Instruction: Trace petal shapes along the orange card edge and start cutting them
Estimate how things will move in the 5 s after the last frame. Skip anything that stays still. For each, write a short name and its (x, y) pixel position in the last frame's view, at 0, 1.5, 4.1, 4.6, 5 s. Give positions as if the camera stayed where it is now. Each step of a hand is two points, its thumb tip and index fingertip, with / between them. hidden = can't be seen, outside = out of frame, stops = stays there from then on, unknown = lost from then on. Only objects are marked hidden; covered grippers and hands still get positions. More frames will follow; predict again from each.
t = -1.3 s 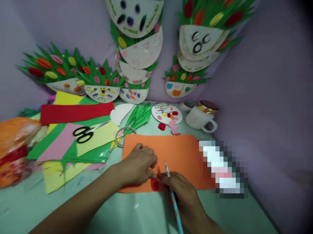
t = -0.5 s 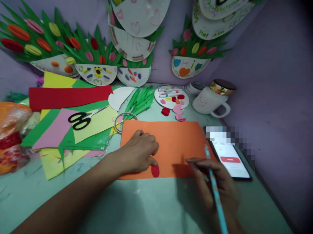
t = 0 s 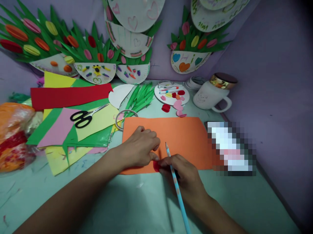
light blue pencil: (178, 190) (173, 179) (182, 146) (184, 149) (190, 152)
left hand: (157, 155)/(151, 153) (153, 188)/(157, 174) unknown
right hand: (164, 167)/(160, 170) (161, 165)/(160, 172) (158, 156)/(154, 161) (158, 156)/(155, 159) (162, 157)/(158, 160)

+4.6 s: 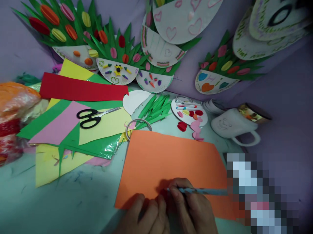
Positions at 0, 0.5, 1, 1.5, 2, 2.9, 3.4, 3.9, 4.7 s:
light blue pencil: (213, 192) (220, 198) (223, 202) (223, 206) (222, 211) outside outside outside outside
red paper petal template: hidden hidden (165, 197) (165, 198) (165, 197) (165, 204) (169, 204) (164, 204) (162, 204)
right hand: (174, 189)/(168, 192) (178, 192)/(171, 194) (181, 197)/(173, 198) (181, 203)/(172, 204) (179, 209)/(171, 213) (183, 229)/(168, 219) (180, 217)/(168, 212) (188, 233)/(178, 217) (169, 211)/(167, 210)

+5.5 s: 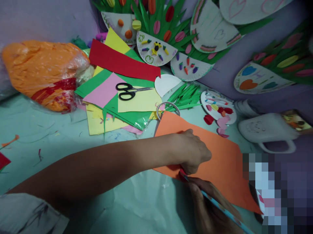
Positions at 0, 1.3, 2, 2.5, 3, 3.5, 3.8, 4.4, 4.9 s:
light blue pencil: (218, 205) (228, 213) (263, 221) (219, 182) (187, 168) (194, 170) (214, 195) (222, 210) (223, 214)
left hand: (186, 167)/(189, 165) (187, 168)/(190, 162) (187, 173)/(188, 161) (181, 157)/(188, 158) (178, 158)/(182, 155) (177, 157)/(183, 156) (190, 169)/(191, 159) (190, 170)/(189, 160) (189, 172)/(187, 159)
right hand: (192, 184)/(188, 182) (200, 191)/(194, 194) (208, 188)/(199, 196) (221, 185)/(202, 174) (185, 168)/(181, 159) (192, 169)/(186, 162) (203, 181)/(193, 176) (204, 179)/(200, 178) (206, 181)/(201, 180)

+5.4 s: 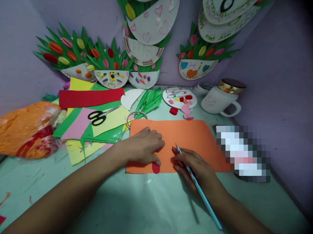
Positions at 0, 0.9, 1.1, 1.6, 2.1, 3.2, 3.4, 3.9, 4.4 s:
light blue pencil: (197, 185) (183, 192) (180, 185) (180, 186) (173, 192) (171, 194) (171, 192) (171, 184) (171, 185)
left hand: (161, 166)/(155, 153) (158, 165)/(152, 153) (159, 165)/(153, 153) (160, 163)/(153, 153) (160, 164)/(153, 154) (161, 163)/(153, 153) (157, 158)/(151, 155) (156, 184)/(158, 169) (155, 184)/(158, 170)
right hand: (177, 164)/(172, 162) (175, 180)/(164, 172) (171, 175)/(162, 168) (171, 174)/(163, 169) (168, 180)/(157, 177) (168, 181)/(157, 180) (169, 180)/(158, 178) (167, 181)/(159, 177) (168, 181)/(161, 177)

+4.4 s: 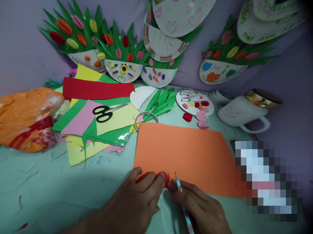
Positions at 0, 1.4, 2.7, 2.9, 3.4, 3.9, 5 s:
light blue pencil: (185, 209) (181, 198) (201, 167) (201, 165) (200, 161) (199, 161) (199, 217)
left hand: (163, 203)/(167, 185) (164, 204)/(167, 191) (161, 203)/(165, 194) (161, 200)/(165, 193) (162, 202)/(163, 197) (162, 199)/(161, 195) (159, 210)/(168, 190)
right hand: (180, 204)/(172, 196) (175, 192)/(166, 188) (166, 173)/(160, 177) (166, 171)/(160, 175) (168, 167)/(163, 177) (167, 165)/(162, 178) (175, 185)/(168, 180)

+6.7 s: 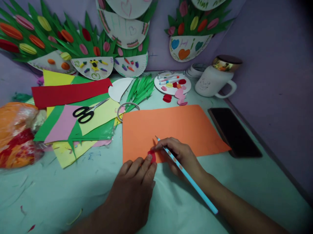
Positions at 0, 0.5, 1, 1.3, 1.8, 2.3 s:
left hand: (148, 180)/(157, 165) (151, 180)/(157, 165) (149, 182)/(156, 165) (148, 180)/(156, 166) (145, 181)/(155, 166) (125, 172)/(139, 164)
right hand: (165, 156)/(155, 151) (160, 152)/(152, 152) (158, 152)/(154, 153) stops

